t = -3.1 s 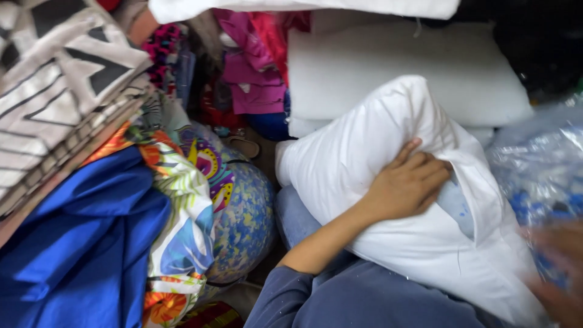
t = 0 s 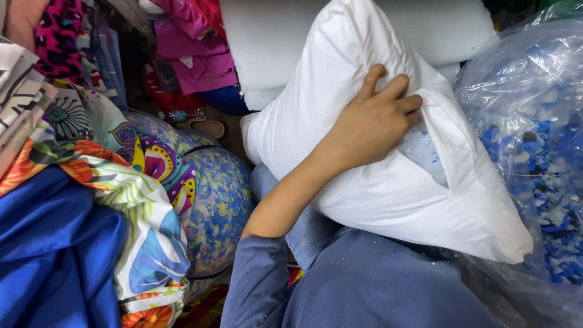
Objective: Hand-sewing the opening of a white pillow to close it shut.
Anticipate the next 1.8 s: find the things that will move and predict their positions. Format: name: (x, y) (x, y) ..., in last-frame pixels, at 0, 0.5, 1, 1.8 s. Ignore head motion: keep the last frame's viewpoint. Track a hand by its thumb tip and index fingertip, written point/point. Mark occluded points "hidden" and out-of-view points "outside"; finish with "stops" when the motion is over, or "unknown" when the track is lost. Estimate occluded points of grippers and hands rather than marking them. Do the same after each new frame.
sewing needle with white thread: hidden (423, 128) (415, 120) (420, 115)
left hand: (398, 130)/(411, 120) (397, 109)/(404, 118) (395, 117)/(402, 120) (393, 115)/(407, 120)

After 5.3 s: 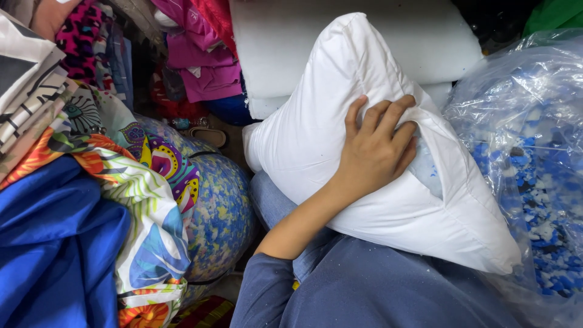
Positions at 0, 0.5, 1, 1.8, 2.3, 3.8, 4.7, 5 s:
sewing needle with white thread: hidden hidden hidden (427, 166) (425, 183) (428, 170) (427, 138) (422, 147)
left hand: (409, 135)/(407, 130) (413, 130)/(414, 135) (400, 132)/(420, 132) (419, 123)/(409, 123) (417, 132)/(413, 128) (427, 140)/(419, 148) (408, 135)/(415, 144) (403, 136)/(414, 143)

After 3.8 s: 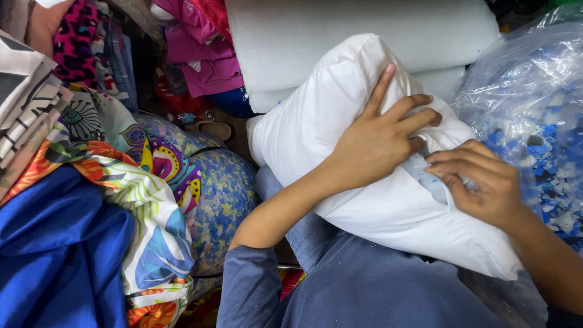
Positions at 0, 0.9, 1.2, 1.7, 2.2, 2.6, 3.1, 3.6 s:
sewing needle with white thread: (426, 169) (424, 135) (419, 145) (415, 148) (418, 140) (398, 154) (448, 161) (489, 134)
left hand: (423, 139)/(415, 147) (402, 135)/(410, 144) (397, 136)/(409, 143) (395, 135)/(412, 137) (397, 130)/(414, 132) (395, 133)/(406, 131) (401, 133)/(416, 139) (400, 134)/(409, 139)
right hand: (439, 168)/(431, 169) (446, 124)/(432, 133) (425, 139)/(425, 141) (419, 145)/(418, 146) (428, 137)/(423, 136) (405, 154)/(412, 156) (459, 159)/(451, 167) (494, 126)/(506, 130)

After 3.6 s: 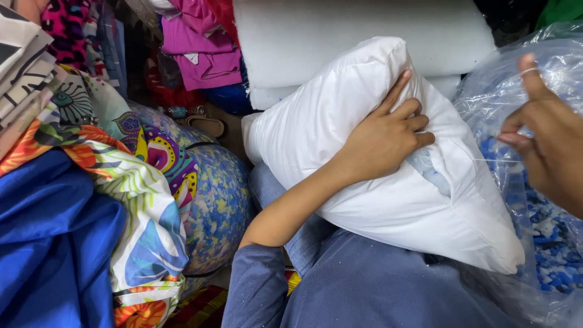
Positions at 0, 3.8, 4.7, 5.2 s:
white stuffed pillow: (383, 162) (388, 167) (381, 146) (372, 133)
left hand: (416, 134)/(423, 140) (429, 122)/(430, 130) (440, 117)/(430, 130) (428, 127)/(430, 126)
right hand: (503, 131)/(514, 136) (474, 174)/(457, 166) (433, 154)/(446, 155) (461, 130)/(445, 136)

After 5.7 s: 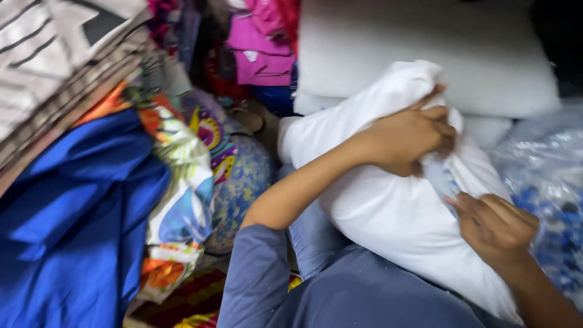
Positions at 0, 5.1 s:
white stuffed pillow: (405, 182) (374, 143)
left hand: (419, 172)/(436, 158) (440, 149)/(450, 144)
right hand: (450, 192)/(456, 198) (415, 157)/(418, 161)

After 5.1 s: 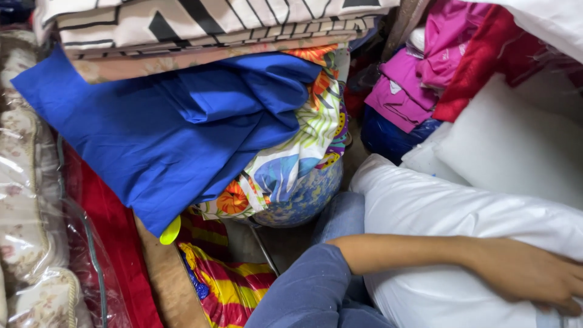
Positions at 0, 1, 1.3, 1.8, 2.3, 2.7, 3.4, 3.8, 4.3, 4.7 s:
white stuffed pillow: (474, 251) (510, 318) (515, 317) (523, 309) (516, 307) (524, 308) (531, 320) (530, 316) (521, 315) (525, 321)
left hand: (549, 308)/(564, 313) outside outside (537, 326)/outside outside outside outside outside outside outside
right hand: (520, 297)/(522, 304) outside outside outside (528, 327)/outside outside outside outside outside outside

